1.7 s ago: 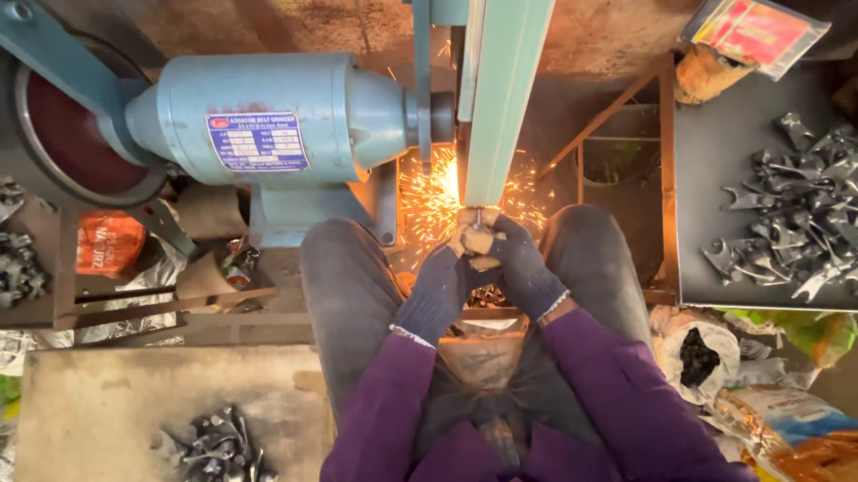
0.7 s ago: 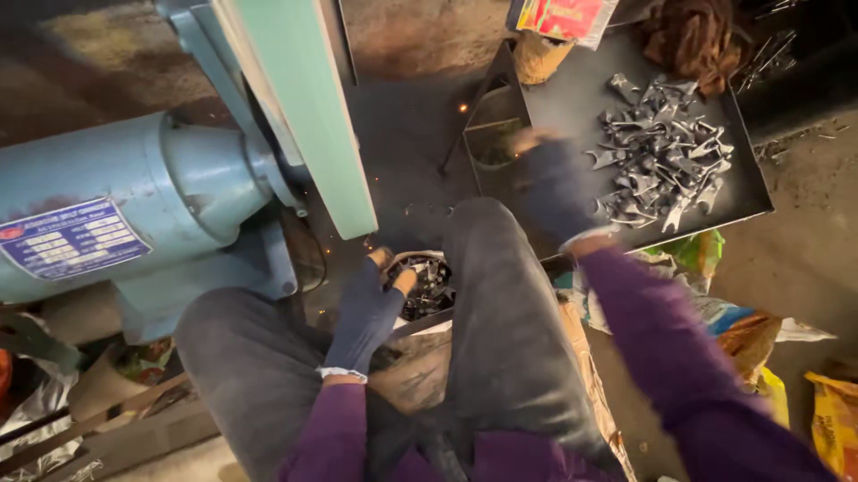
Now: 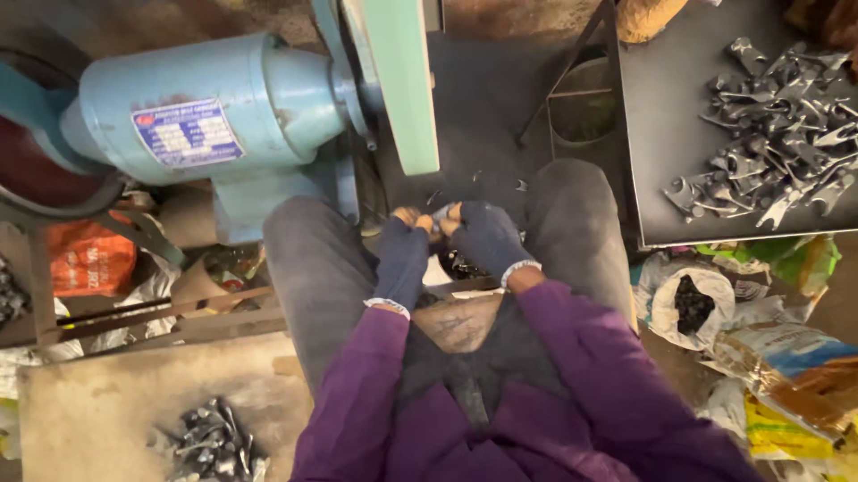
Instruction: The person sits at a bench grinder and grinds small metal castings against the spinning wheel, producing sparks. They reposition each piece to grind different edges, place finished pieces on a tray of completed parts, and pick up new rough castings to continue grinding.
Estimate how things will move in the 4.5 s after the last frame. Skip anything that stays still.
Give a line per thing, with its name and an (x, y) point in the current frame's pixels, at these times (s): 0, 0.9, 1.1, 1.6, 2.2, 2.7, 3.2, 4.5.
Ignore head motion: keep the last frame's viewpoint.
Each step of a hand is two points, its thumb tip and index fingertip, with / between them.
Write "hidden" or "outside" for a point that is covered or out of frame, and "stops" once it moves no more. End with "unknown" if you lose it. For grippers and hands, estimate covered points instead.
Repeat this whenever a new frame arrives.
small forked metal casting: (440, 218) (434, 191) (433, 181) (426, 189) (405, 185) (432, 215) (438, 186) (412, 181)
left hand: (430, 210)/(426, 204) (422, 189)/(422, 178) (417, 187)/(421, 180) (412, 191)/(416, 187) (394, 189)/(396, 180) (420, 195)/(422, 193) (438, 182)/(441, 184) (398, 184)/(400, 184)
right hand: (446, 219)/(448, 216) (446, 196)/(448, 196) (437, 193)/(440, 194) (431, 197)/(427, 204) (409, 189)/(413, 190) (442, 217)/(442, 221) (447, 198)/(441, 210) (417, 187)/(424, 191)

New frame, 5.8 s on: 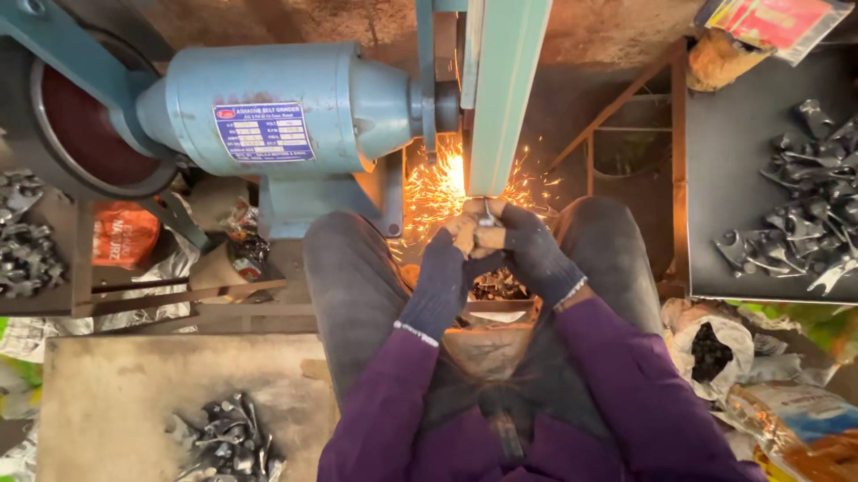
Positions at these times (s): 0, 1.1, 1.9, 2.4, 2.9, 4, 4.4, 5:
small forked metal casting: (735, 250) (735, 250) (735, 250) (720, 172) (565, 192) (483, 211) (467, 203) (483, 236)
left hand: (467, 221)/(483, 222) (466, 217)/(489, 213) (497, 241)/(488, 234) (522, 257)/(508, 239) (501, 223)/(507, 225) (467, 211)/(468, 202) (453, 205)/(449, 198) (472, 215)/(470, 209)
right hand: (481, 228)/(467, 208) (477, 218)/(470, 210) (571, 225)/(584, 202) (710, 169)/(751, 138) (574, 194)/(571, 178) (487, 223)/(482, 226) (472, 211)/(473, 211) (492, 237)/(491, 254)

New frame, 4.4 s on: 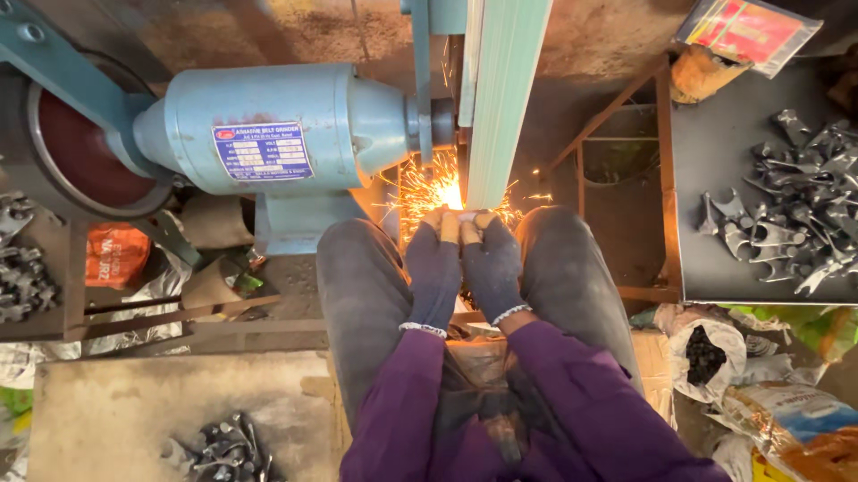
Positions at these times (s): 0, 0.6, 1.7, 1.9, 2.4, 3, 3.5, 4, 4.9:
small forked metal casting: (464, 216) (481, 248) (497, 217) (495, 220) (456, 214) (467, 223) (483, 229) (485, 241) (486, 234)
left hand: (450, 217)/(446, 211) (469, 227)/(466, 221) (484, 221)/(492, 219) (477, 218)/(483, 212) (444, 216)/(444, 212) (446, 223)/(455, 222) (464, 229)/(478, 231) (473, 242)/(474, 240) (476, 224)/(488, 231)
right hand: (469, 223)/(470, 223) (489, 249)/(488, 265) (514, 195)/(510, 197) (493, 229)/(486, 234) (462, 223)/(467, 224) (466, 222)/(468, 219) (476, 248)/(463, 220) (476, 277)/(488, 219) (482, 257)/(471, 229)

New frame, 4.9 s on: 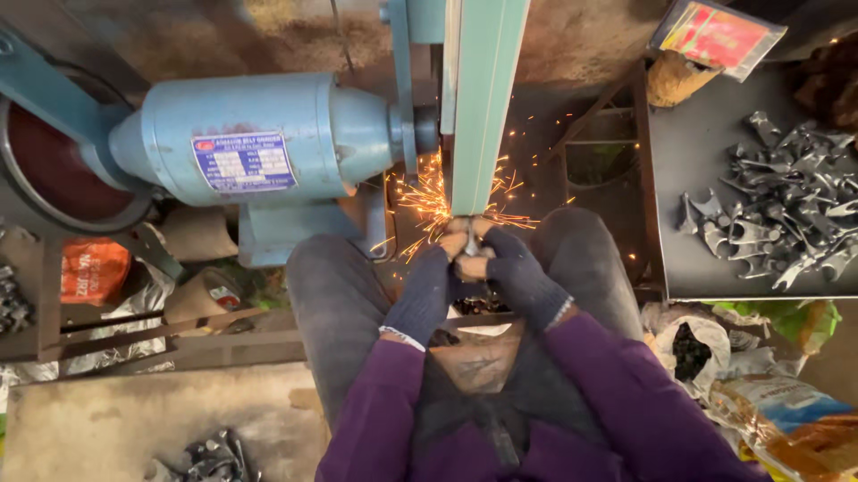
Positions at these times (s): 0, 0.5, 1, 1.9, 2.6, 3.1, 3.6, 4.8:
small forked metal casting: (471, 240) (458, 225) (491, 256) hidden hidden hidden hidden hidden
small forked metal casting: (686, 216) (686, 216) (664, 179) (490, 202) (457, 220) (447, 233) (490, 217) (463, 221)
left hand: (462, 230)/(474, 237) (447, 236)/(446, 231) (500, 264)/(489, 251) (491, 224)/(493, 215) (442, 222)/(441, 214) (429, 232)/(438, 229) (485, 218)/(494, 231) (449, 223)/(452, 219)
right hand: (468, 263)/(456, 235) (467, 235)/(462, 223) (666, 186)/(676, 169) (504, 195)/(507, 174) (459, 226)/(461, 225) (454, 237)/(460, 228) (495, 230)/(488, 240) (467, 231)/(462, 229)

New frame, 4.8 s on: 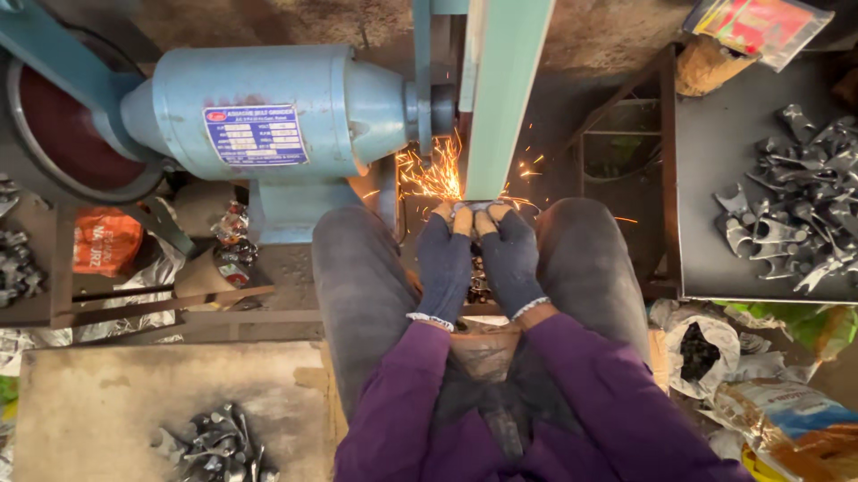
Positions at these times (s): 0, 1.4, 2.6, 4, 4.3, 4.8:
small forked metal casting: (796, 122) (796, 122) (796, 122) (791, 124) (779, 120) (794, 105)
left hand: (463, 208)/(466, 205) (461, 218)/(473, 214) (461, 221)/(480, 220) (489, 264)/(467, 256) (525, 240)/(534, 251) (517, 362)/(546, 391)
right hand: (481, 217)/(476, 215) (475, 221)/(460, 205) (470, 236)/(462, 220) (784, 131)/(816, 127) (758, 151)/(782, 142) (601, 411)/(514, 451)

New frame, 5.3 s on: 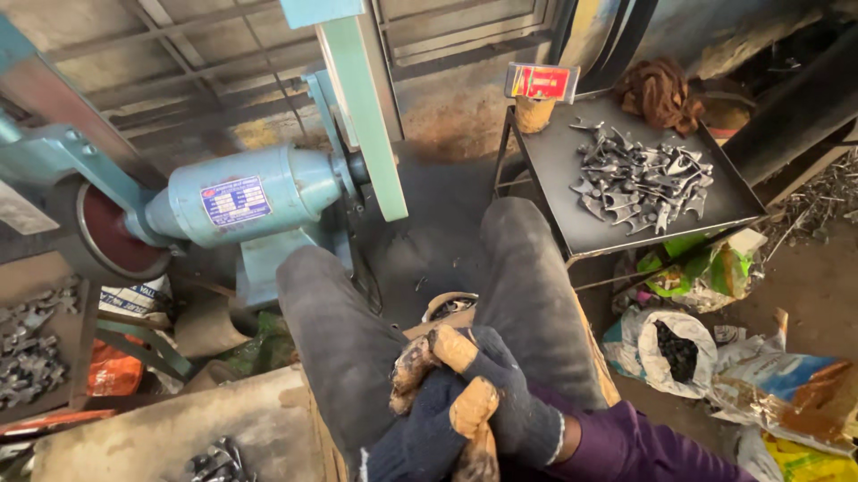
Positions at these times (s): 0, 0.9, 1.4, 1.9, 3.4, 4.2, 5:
small forked metal casting: hidden hidden hidden hidden (544, 142) (419, 239) (422, 245)
left hand: (455, 359)/(485, 381) (478, 291)/(494, 315) (476, 278)/(488, 298) (477, 264)/(489, 282) (421, 241)/(438, 249) (409, 237)/(414, 243) (408, 250)/(407, 245)
right hand: (440, 342)/(412, 376) (463, 256)/(442, 259) (516, 223)/(494, 214) (671, 146)/(697, 147) (542, 152)/(549, 138) (423, 246)/(415, 253) (425, 248)/(426, 252)

